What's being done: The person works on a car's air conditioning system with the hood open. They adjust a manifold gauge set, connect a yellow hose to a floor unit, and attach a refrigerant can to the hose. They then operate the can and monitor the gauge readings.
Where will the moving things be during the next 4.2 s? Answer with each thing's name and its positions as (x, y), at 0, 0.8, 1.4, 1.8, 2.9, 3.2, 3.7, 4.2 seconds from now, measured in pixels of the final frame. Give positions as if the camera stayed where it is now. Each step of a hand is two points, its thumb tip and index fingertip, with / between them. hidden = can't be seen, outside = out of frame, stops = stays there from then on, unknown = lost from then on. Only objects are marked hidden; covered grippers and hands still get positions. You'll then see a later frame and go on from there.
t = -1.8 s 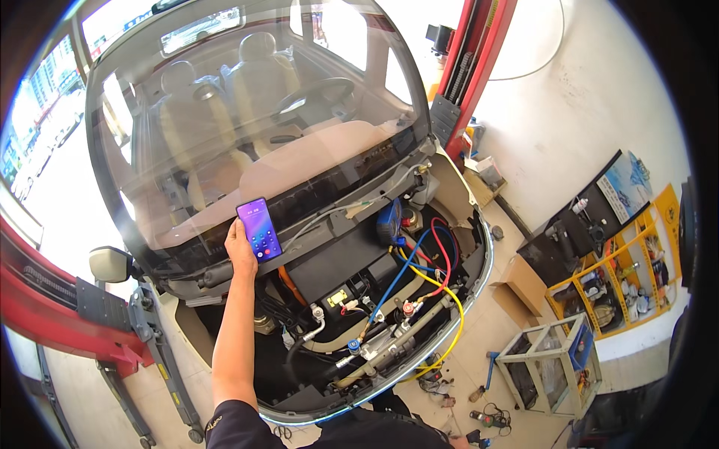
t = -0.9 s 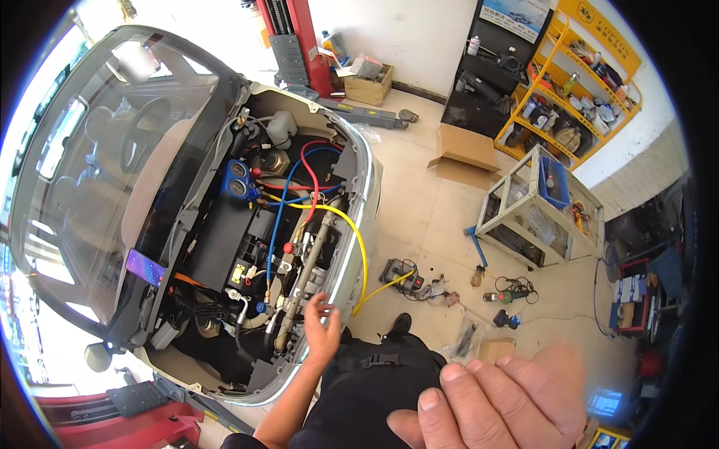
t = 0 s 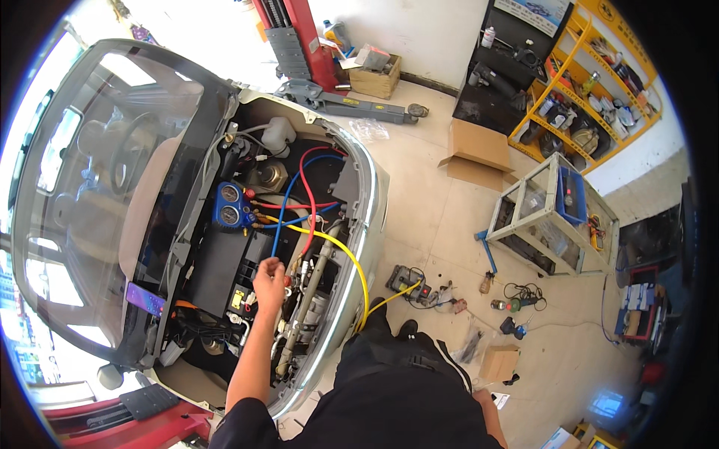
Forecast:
blue manifold gauge set: (231, 207) (224, 212) (221, 236) (223, 231) stops
left hand: (282, 268)/(278, 262) (235, 223)/(229, 222) (221, 249)/(225, 246) (224, 243)/(223, 242) (233, 259)/(224, 260) (246, 251)/(245, 243) (247, 257)/(247, 253) (245, 253)/(242, 245)
right hand: (469, 399)/(473, 395) (466, 363)/(467, 363) (470, 367)/(471, 368) (467, 367)/(468, 368) (463, 369)/(465, 370) (462, 365)/(465, 366) (463, 362)/(464, 364) (459, 367)/(460, 368)

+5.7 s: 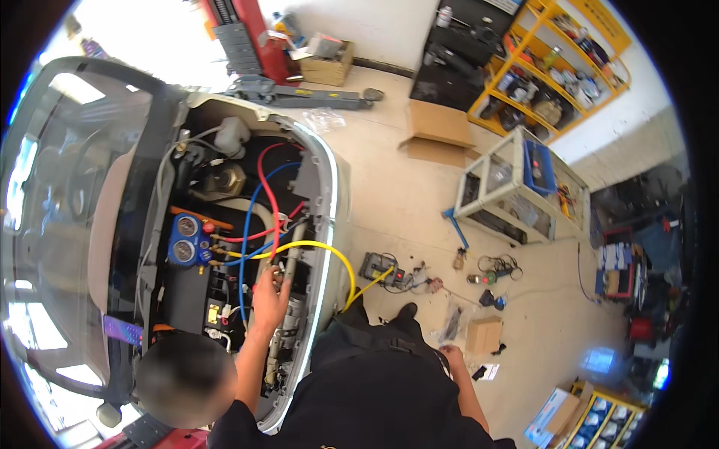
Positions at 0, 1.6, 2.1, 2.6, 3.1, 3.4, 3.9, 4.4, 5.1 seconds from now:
left hand: (288, 282)/(276, 269) (311, 282)/(281, 270) (300, 276)/(281, 266) (292, 272)/(273, 264) (293, 275)/(274, 268) (294, 277)/(276, 269) (301, 285)/(281, 278) (305, 286)/(286, 281) (349, 302)/(338, 290)
right hand: (437, 351)/(439, 351) (460, 385)/(458, 387) (454, 397)/(455, 398) (444, 410)/(443, 409) (456, 395)/(455, 397) (458, 386)/(457, 387) (473, 365)/(471, 369) (476, 347)/(475, 349) (509, 292)/(507, 293)

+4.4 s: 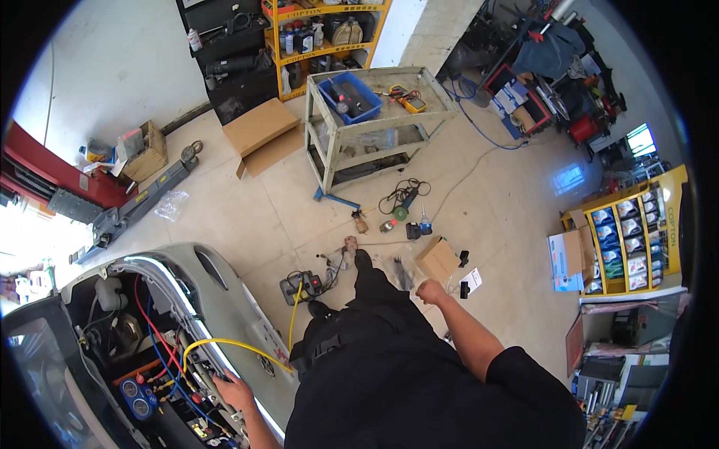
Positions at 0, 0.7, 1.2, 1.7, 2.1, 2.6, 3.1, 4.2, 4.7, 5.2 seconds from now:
dark cordless drill: (345, 103) (345, 103) (345, 103) (351, 88) (392, 77) (382, 110) (383, 103) stops
left hand: (224, 370)/(213, 375) (266, 355)/(250, 353) (345, 316)/(338, 322) (363, 322)/(357, 326) (365, 327)/(360, 331) (359, 332)/(353, 334) (372, 332)/(365, 337) (253, 437)/(257, 438) (257, 423)/(256, 440) (255, 424)/(254, 437)
right hand: (417, 294)/(420, 294) (408, 224)/(408, 225) (392, 159)/(392, 156) (351, 106)/(349, 91) (393, 90)/(391, 77) (396, 117)/(397, 117) (400, 216)/(398, 215) (330, 256)/(325, 251) (349, 239)/(344, 233) (355, 253)/(351, 247)

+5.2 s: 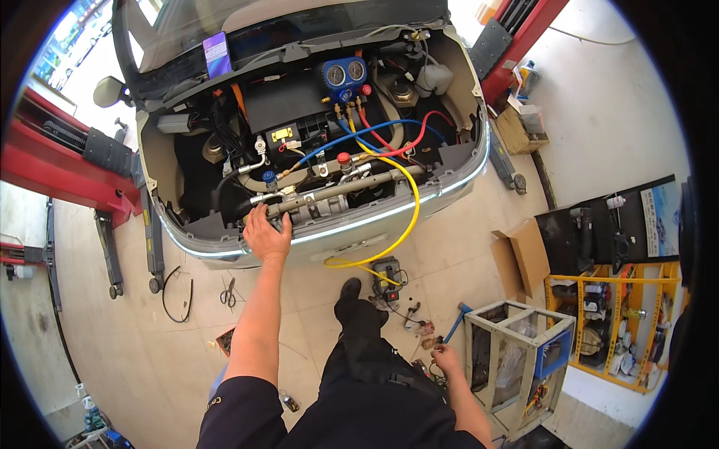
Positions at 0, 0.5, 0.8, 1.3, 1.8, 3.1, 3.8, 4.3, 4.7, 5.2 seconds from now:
left hand: (287, 215)/(266, 206) (286, 216)/(263, 214) (288, 216)/(267, 217) (286, 217)/(266, 217) (276, 219)/(260, 219) (335, 159)/(316, 164) (356, 158)/(347, 155) (355, 162)/(349, 158) (354, 162)/(348, 158) (349, 161)/(337, 153)
right hand: (433, 353)/(436, 348) (440, 342)/(443, 338) (440, 343)/(443, 339) (441, 338)/(444, 333) (424, 374)/(424, 376) (390, 353)/(394, 352) (353, 375)/(356, 377) (356, 366)/(359, 367) stops

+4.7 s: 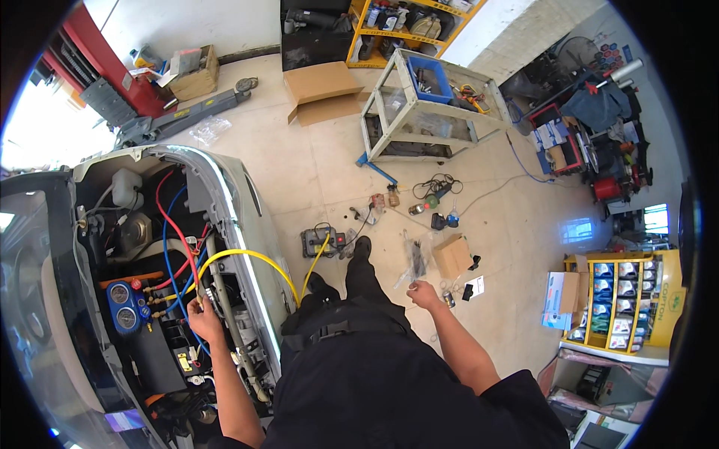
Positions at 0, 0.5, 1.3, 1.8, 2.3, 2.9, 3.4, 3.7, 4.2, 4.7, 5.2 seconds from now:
blue manifold gauge set: (126, 306) (126, 306) (126, 306) (125, 306) (124, 306) (121, 304) (120, 299) (119, 295) (120, 293) (119, 293) (119, 308)
left hand: (204, 297)/(201, 301) (204, 303)/(197, 310) (198, 307)/(194, 316) (153, 303)/(141, 309) (150, 308)/(146, 308) (145, 308)/(145, 306) (149, 310)/(148, 304) (146, 308)/(135, 299) (149, 314)/(138, 298) (146, 312)/(137, 296) (151, 317)/(143, 309)
right hand: (409, 293)/(411, 287) (406, 293)/(408, 288) (407, 294)/(409, 290) (405, 290)/(408, 285) (402, 295)/(405, 290) (397, 299)/(399, 296) (399, 291)/(399, 290) (398, 295)/(397, 294) (392, 296)/(391, 294) stops

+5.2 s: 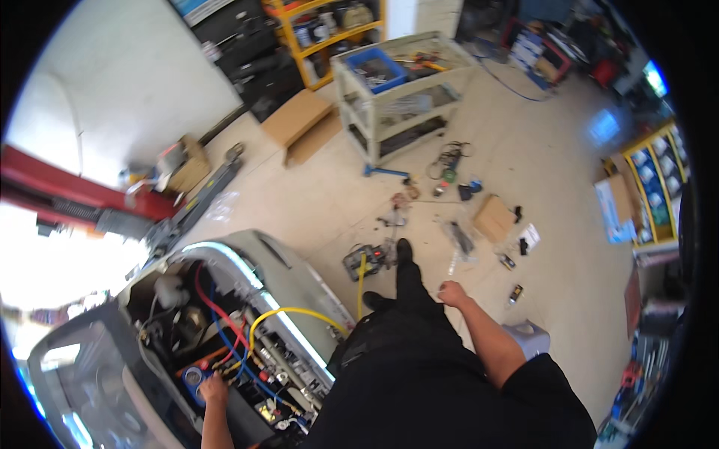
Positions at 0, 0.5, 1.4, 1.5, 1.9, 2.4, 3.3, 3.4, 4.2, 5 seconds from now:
left hand: (227, 383)/(218, 378) (216, 360)/(203, 359) (214, 353)/(207, 345) (213, 352)/(207, 344) (212, 348)/(207, 344) (204, 351)/(200, 349) (210, 359)/(201, 355) (210, 359)/(201, 355) (207, 360)/(202, 347) (224, 377)/(215, 372)

